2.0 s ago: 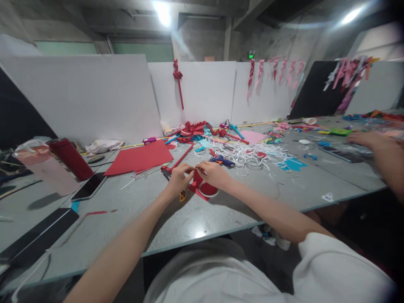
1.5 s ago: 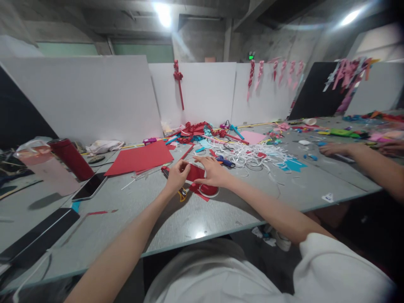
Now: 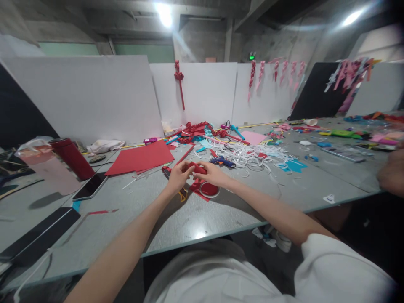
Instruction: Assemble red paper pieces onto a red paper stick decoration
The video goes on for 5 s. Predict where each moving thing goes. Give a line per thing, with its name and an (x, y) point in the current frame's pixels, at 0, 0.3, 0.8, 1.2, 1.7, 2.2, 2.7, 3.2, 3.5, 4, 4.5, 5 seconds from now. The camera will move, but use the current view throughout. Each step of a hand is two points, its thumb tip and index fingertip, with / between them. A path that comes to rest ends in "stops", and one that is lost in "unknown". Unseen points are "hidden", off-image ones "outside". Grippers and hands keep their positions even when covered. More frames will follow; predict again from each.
left hand: (195, 167)/(194, 168) (194, 164)/(192, 165) (192, 163)/(192, 169) (190, 161)/(192, 166) (192, 162)/(192, 166) (189, 161)/(188, 163) (193, 165)/(193, 166) (194, 165)/(192, 164) (196, 167)/(193, 167) (202, 174)/(202, 179) (202, 173)/(200, 179) (198, 175)/(195, 183)
right hand: (195, 175)/(193, 169) (196, 168)/(195, 170) (197, 165)/(198, 174) (197, 165)/(197, 172) (197, 166)/(197, 171) (197, 169)/(194, 161) (196, 173)/(191, 166) (198, 166)/(197, 159) (199, 166)/(199, 159) stops

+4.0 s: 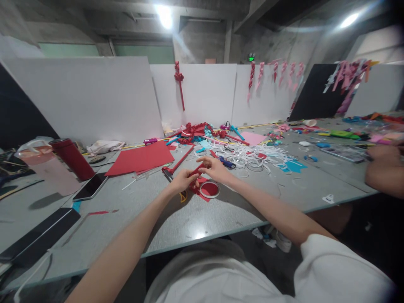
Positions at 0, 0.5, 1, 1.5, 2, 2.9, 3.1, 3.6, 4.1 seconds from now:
left hand: (202, 174)/(202, 180) (202, 174)/(200, 179) (198, 175)/(195, 183) (199, 180)/(197, 185) (196, 173)/(194, 183) (198, 173)/(195, 158) (197, 171)/(197, 172) (195, 165)/(194, 177) (191, 165)/(191, 168)
right hand: (199, 169)/(196, 163) (200, 166)/(198, 163) (202, 167)/(198, 161) (198, 175)/(197, 176) (200, 169)/(200, 171) (202, 165)/(205, 170) (200, 166)/(201, 172) (200, 165)/(200, 167) (202, 163)/(202, 166)

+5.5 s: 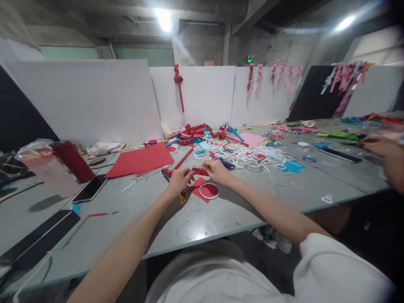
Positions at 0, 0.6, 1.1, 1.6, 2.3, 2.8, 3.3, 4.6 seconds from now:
small rolled red paper piece: (199, 172) (202, 162) (202, 162) (201, 160) (198, 160) (197, 162) (197, 164) (197, 170)
left hand: (196, 171)/(195, 178) (193, 165)/(192, 171) (194, 166)/(194, 173) (194, 165)/(194, 172) (193, 165)/(192, 169) (191, 164)/(191, 168) (193, 166)/(193, 168) (194, 168)/(196, 170)
right hand: (201, 168)/(201, 171) (192, 171)/(192, 173) (195, 168)/(199, 173) (201, 162)/(203, 165) (207, 158)/(206, 164) (202, 161)/(202, 167) (201, 161)/(201, 162) (200, 167)/(198, 168)

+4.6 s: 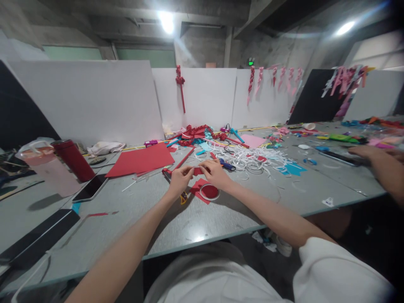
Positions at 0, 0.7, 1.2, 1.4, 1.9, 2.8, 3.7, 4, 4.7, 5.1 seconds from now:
left hand: (195, 169)/(196, 171) (197, 172)/(198, 175) (195, 175)/(199, 175) (195, 175)/(199, 175) (195, 176)/(199, 176) stops
right hand: (201, 168)/(198, 169) (200, 173)/(198, 172) (199, 173)/(198, 175) (199, 174)/(197, 175) (199, 174)/(197, 176) (199, 175)/(198, 176) stops

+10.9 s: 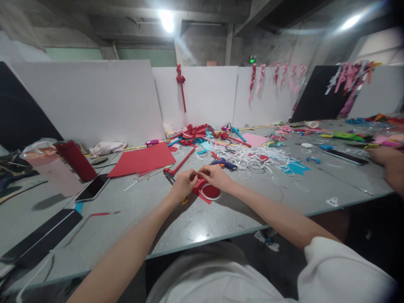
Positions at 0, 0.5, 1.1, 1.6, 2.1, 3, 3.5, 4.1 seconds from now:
small rolled red paper piece: (200, 175) (200, 175) (200, 174) (201, 172) (196, 163) (210, 194) (210, 194) (208, 197)
thin white tape backing strip: hidden hidden hidden (203, 167) (230, 146) hidden hidden hidden
left hand: (197, 177)/(199, 179) (198, 177)/(199, 179) (198, 176)/(198, 179) (196, 173)/(197, 174) (188, 165)/(188, 166) (193, 170)/(195, 170) (197, 176)/(200, 175) (207, 187)/(206, 186)
right hand: (199, 174)/(198, 176) (200, 174)/(199, 176) (202, 174)/(201, 175) (206, 167)/(205, 170) (234, 143)/(233, 145) (216, 169)/(209, 173) (219, 160)/(216, 164) (218, 159)/(221, 164)

